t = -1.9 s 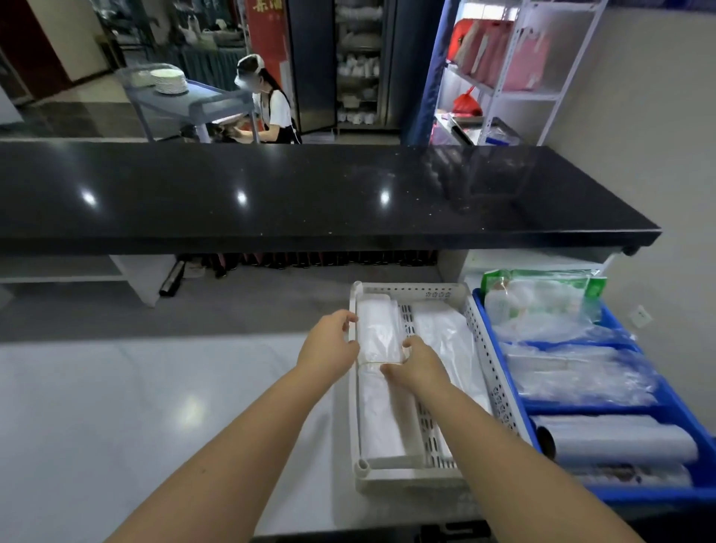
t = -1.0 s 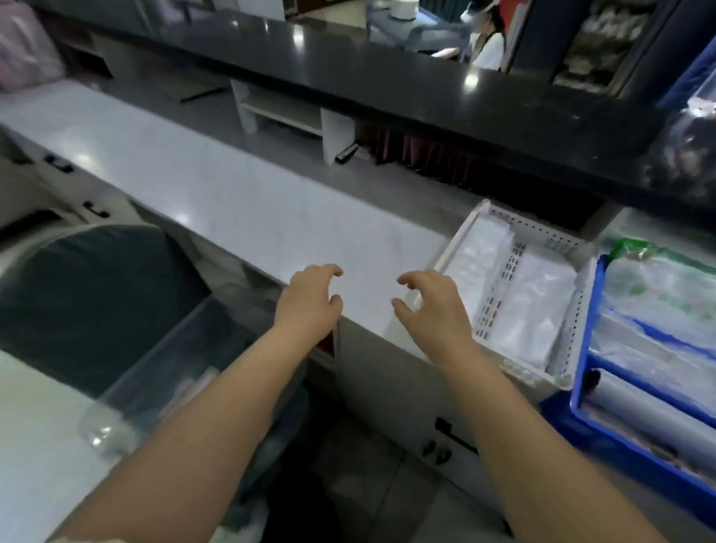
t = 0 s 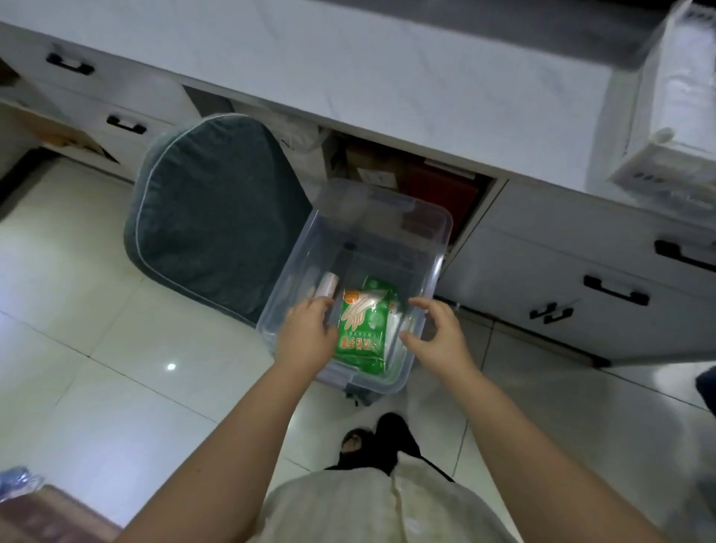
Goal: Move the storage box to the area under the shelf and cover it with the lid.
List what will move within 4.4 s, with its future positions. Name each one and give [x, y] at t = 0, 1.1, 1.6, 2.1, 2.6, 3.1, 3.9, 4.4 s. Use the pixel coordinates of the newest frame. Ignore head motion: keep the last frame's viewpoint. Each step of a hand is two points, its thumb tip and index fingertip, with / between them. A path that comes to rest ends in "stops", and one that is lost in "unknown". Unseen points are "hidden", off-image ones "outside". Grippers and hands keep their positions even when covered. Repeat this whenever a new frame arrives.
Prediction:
clear plastic storage box: [358, 286] [357, 280] [511, 403] outside outside outside outside outside
left hand: [330, 323]/[331, 299] [284, 302]/[299, 264] [421, 363]/[453, 335] outside outside outside outside outside
right hand: [402, 335]/[408, 304] [400, 362]/[418, 336] outside outside unknown

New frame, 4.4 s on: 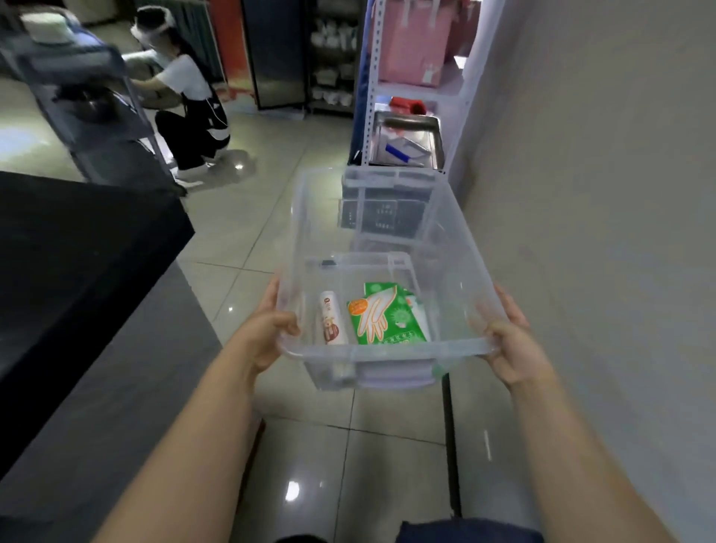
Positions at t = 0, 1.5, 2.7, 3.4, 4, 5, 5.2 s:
clear plastic storage box: [383, 278] [271, 94] [325, 119] [342, 137] [358, 156] [361, 150] [357, 147]
left hand: [296, 334]/[293, 272] [237, 88]/[231, 70] [295, 90]/[310, 88] [323, 107]/[338, 107] [349, 125]/[352, 126] [354, 123]/[359, 122] [356, 132]/[363, 131]
right hand: [482, 335]/[486, 289] [310, 98]/[310, 82] [314, 107]/[330, 103] [317, 120]/[335, 125] [337, 144]/[350, 148] [343, 144]/[348, 148] [345, 153]/[347, 154]

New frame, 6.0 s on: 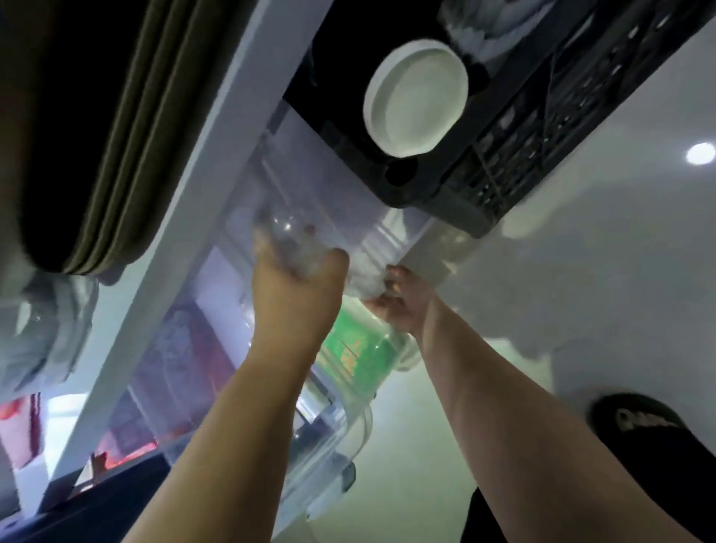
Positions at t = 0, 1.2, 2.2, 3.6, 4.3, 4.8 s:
clear plastic storage box: [302, 409] [302, 409] [302, 409] [302, 409] [264, 378] [259, 382]
clear plastic lid: [319, 218] [321, 273] [173, 475] [174, 456] [185, 442] [175, 450]
left hand: [337, 251]/[288, 205] [275, 428]/[214, 327] outside/[167, 509] [177, 539]/[186, 533] [244, 498]/[239, 486] [245, 519]/[223, 499]
right hand: [379, 271]/[375, 274] [469, 293]/[473, 275] [331, 430]/[312, 356] [289, 441]/[306, 380] [297, 463]/[243, 471] [286, 487]/[257, 465]

